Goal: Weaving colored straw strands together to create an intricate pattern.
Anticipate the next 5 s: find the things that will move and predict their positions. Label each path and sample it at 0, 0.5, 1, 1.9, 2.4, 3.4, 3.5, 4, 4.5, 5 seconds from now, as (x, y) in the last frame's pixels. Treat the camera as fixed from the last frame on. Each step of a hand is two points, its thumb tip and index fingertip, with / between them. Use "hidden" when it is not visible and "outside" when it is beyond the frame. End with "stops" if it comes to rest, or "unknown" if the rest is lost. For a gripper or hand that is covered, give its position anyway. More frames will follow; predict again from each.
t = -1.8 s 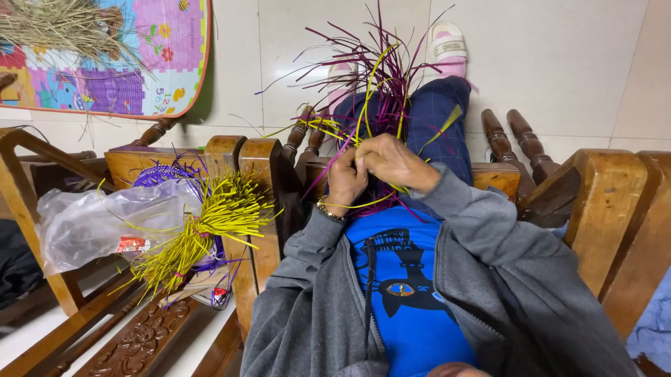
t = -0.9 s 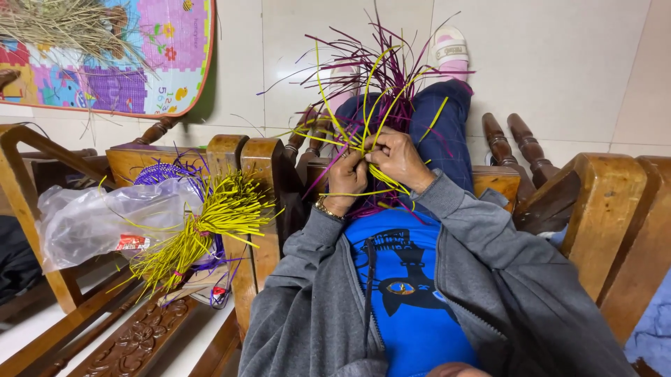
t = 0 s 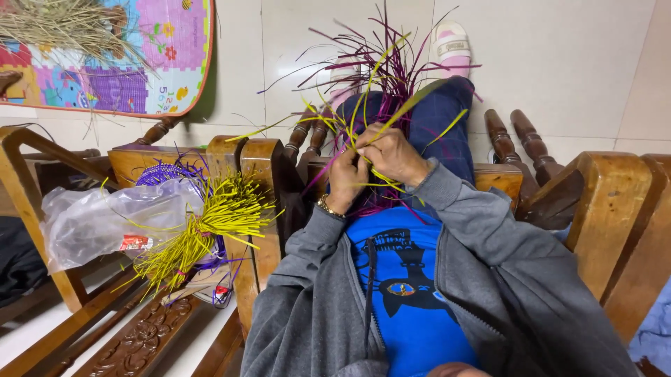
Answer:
right hand: (359, 145)/(353, 148) (372, 148)/(365, 145) (374, 143)/(369, 144) (369, 154)/(366, 155) (385, 190)/(380, 194) (371, 157)/(366, 163) (384, 147)/(375, 148) (372, 146)/(365, 145) (384, 149)/(379, 151) (375, 142)/(373, 141)

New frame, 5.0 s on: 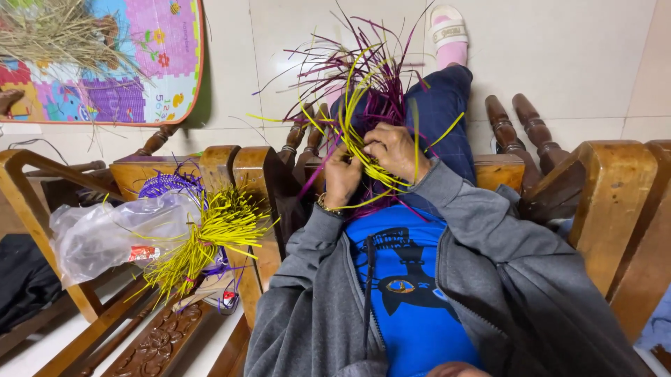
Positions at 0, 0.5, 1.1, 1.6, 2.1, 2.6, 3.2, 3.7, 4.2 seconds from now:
left hand: (361, 150)/(359, 148) (368, 148)/(366, 149) (364, 159)/(362, 154) (362, 154)/(361, 150) (363, 147)/(365, 149) (371, 144)/(372, 141) (370, 156)/(361, 151) (364, 152)/(365, 152) (367, 148)/(368, 154)
right hand: (368, 144)/(365, 143) (376, 182)/(377, 185) (377, 150)/(376, 148) (376, 144)/(370, 134) (371, 159)/(365, 160) (379, 165)/(390, 152) (363, 146)/(357, 154) (372, 148)/(366, 146) (369, 145)/(379, 148)

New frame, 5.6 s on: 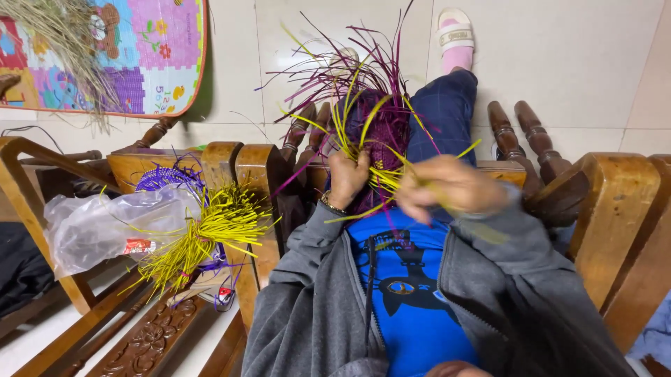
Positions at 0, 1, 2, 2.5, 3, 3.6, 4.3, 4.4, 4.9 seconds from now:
magenta and yellow straw weaving: (375, 145) (373, 137) (369, 143) (364, 144) (362, 148) stops
left hand: (363, 153)/(363, 154) (365, 152)/(361, 148) (363, 156)/(363, 157) (347, 169)/(343, 162) (345, 162)/(348, 166) (351, 166)/(355, 170) (351, 170)/(356, 166) stops
right hand: (409, 198)/(414, 211) (373, 147)/(366, 145) (371, 153)/(363, 151) (374, 163)/(348, 153) (355, 161)/(350, 151) (354, 172)/(348, 167) (345, 173)/(346, 165) (345, 170)/(345, 165) (343, 155)/(343, 155)

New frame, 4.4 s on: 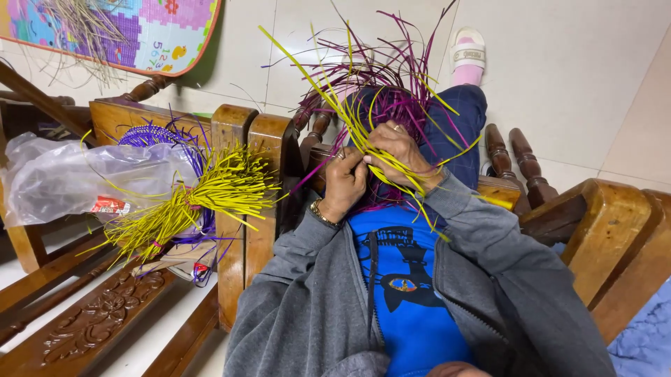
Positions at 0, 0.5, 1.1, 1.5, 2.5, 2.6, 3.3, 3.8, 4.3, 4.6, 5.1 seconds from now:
left hand: (363, 161)/(370, 156) (368, 160)/(374, 157) (368, 159)/(373, 154) (365, 151)/(373, 153) (368, 152)/(370, 155) (366, 153)/(372, 152) (372, 153)/(373, 148) (369, 152)/(371, 147) (373, 155)/(372, 152) (365, 152)/(369, 153) (367, 147)/(369, 148)
right hand: (363, 157)/(364, 152) (369, 140)/(367, 140) (370, 146)/(375, 149) (372, 140)/(370, 141) (380, 154)/(376, 155) (374, 143)/(371, 147) (375, 137)/(369, 145) (369, 147)/(372, 145) (381, 134)/(386, 136) (376, 154)/(377, 148) (371, 134)/(381, 139)

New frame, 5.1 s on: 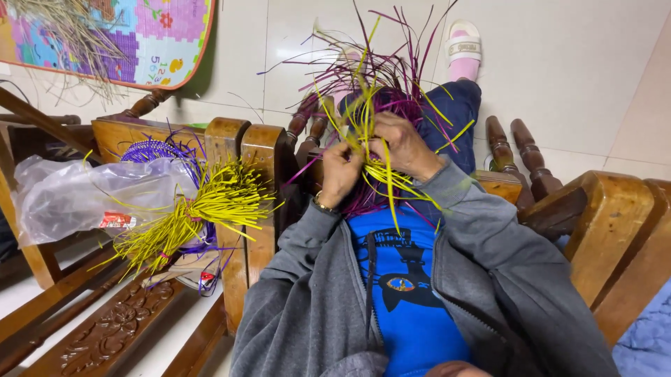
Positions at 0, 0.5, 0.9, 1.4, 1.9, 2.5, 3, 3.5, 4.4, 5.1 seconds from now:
magenta and yellow straw weaving: (372, 136) (374, 135) (373, 133) (374, 134) (375, 131) (378, 134) (380, 133) (383, 132) (380, 135) (385, 142)
left hand: (361, 150)/(364, 150) (362, 147)/(368, 149) (363, 146)/(366, 143) (365, 147)/(367, 145) (366, 152)/(370, 144) (369, 148)/(374, 145) (370, 148)/(372, 142) (375, 152)/(375, 152) (373, 145)/(374, 141) (372, 147)/(373, 152)
right hand: (362, 139)/(372, 142) (376, 161)/(365, 158) (368, 137)/(369, 138) (374, 154)/(368, 153) (364, 139)/(367, 142) (395, 139)/(382, 148) (378, 138)/(375, 141) (362, 141)/(356, 143) (379, 151)/(376, 140) (403, 235)/(405, 248)

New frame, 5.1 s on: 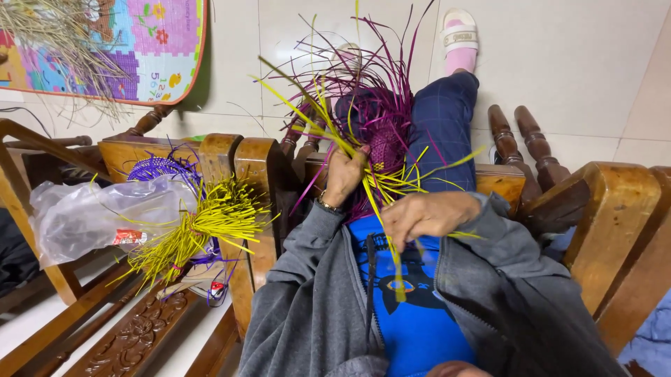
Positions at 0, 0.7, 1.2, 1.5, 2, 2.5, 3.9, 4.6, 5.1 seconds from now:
right hand: (398, 239)/(401, 253) (371, 143)/(372, 140) (322, 221)/(325, 223) (315, 235)/(319, 237) (371, 164)/(373, 170) (362, 127)/(358, 137) (366, 146)/(360, 143) (360, 141)/(356, 139) (374, 142)/(371, 144)

